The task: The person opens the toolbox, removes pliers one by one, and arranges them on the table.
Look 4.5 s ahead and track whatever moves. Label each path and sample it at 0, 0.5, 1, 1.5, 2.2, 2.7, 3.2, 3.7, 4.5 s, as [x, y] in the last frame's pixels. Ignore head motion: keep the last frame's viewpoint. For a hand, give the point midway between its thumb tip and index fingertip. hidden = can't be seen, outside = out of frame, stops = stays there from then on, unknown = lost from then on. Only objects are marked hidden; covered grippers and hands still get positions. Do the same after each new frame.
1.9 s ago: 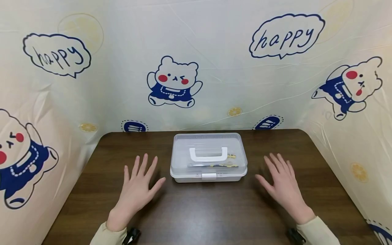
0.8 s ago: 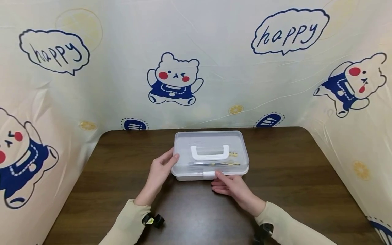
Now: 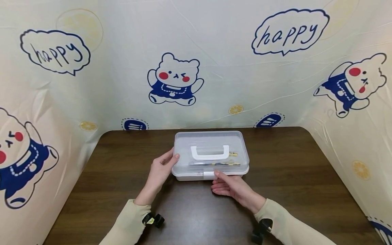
white toolbox with clear lid: [210, 156] [210, 156] [210, 156] [210, 156] [211, 157] [210, 157] [210, 159] [211, 163] [211, 165]
left hand: [171, 152] [171, 152] [171, 152] [171, 152] [171, 163] [171, 164] [170, 167] [168, 165] [166, 157]
right hand: [209, 179] [209, 181] [211, 193] [210, 187] [241, 171] [239, 164] [240, 166] [244, 164] [247, 157]

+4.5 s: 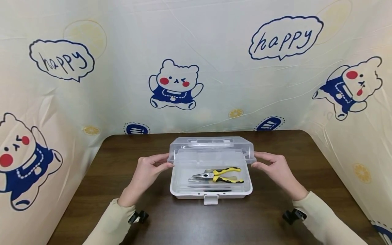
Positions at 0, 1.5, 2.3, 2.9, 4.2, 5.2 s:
left hand: [166, 160] [167, 134] [169, 133] [172, 136] [172, 143] [169, 172]
right hand: [246, 159] [245, 134] [242, 129] [239, 129] [237, 135] [240, 146]

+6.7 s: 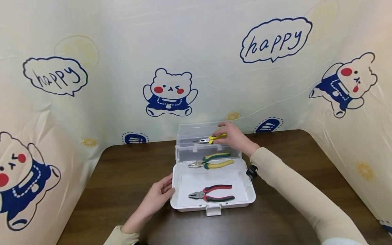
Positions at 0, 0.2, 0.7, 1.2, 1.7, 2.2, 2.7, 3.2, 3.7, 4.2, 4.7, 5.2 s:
yellow and black needle-nose pliers: [213, 140] [213, 140] [214, 139] [214, 133] [223, 129] [256, 137] [291, 147] [300, 153] stops
right hand: [208, 140] [208, 141] [208, 140] [207, 134] [218, 131] [251, 139] [287, 149] [297, 155] [298, 156] [297, 155] [290, 150] [273, 147]

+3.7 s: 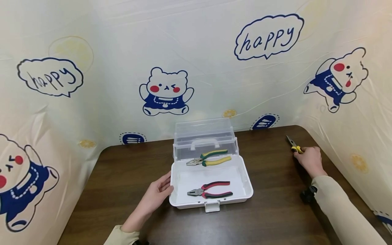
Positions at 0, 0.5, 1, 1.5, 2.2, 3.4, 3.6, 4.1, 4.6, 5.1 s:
green and yellow pliers: [208, 159] [208, 159] [208, 159] [208, 159] [208, 159] [208, 160] [208, 160] [209, 159] [212, 156] [234, 154]
right hand: [294, 151] [293, 151] [286, 146] [269, 143] [244, 147] [208, 159] [209, 159] [209, 159] [213, 157] [236, 156]

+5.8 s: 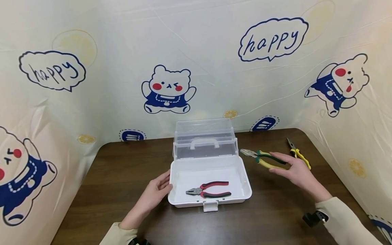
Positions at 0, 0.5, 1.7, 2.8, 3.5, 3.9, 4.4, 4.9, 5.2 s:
green and yellow pliers: [263, 159] [272, 152] [275, 152] stops
right hand: [265, 161] [272, 157] [277, 158] [267, 156] [242, 163] [229, 172] [216, 181] [209, 189] [210, 189]

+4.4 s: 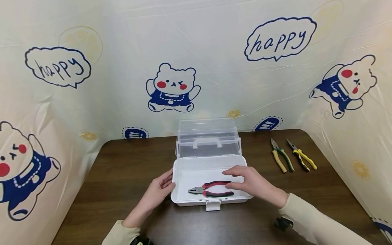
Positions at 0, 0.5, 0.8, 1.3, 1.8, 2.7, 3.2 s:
red and black pliers: [210, 189] [209, 189] [209, 187] [224, 182] [246, 177] [263, 156] [259, 153]
right hand: [219, 181] [212, 189] [213, 188] [227, 183] [252, 180] [264, 165] [259, 161]

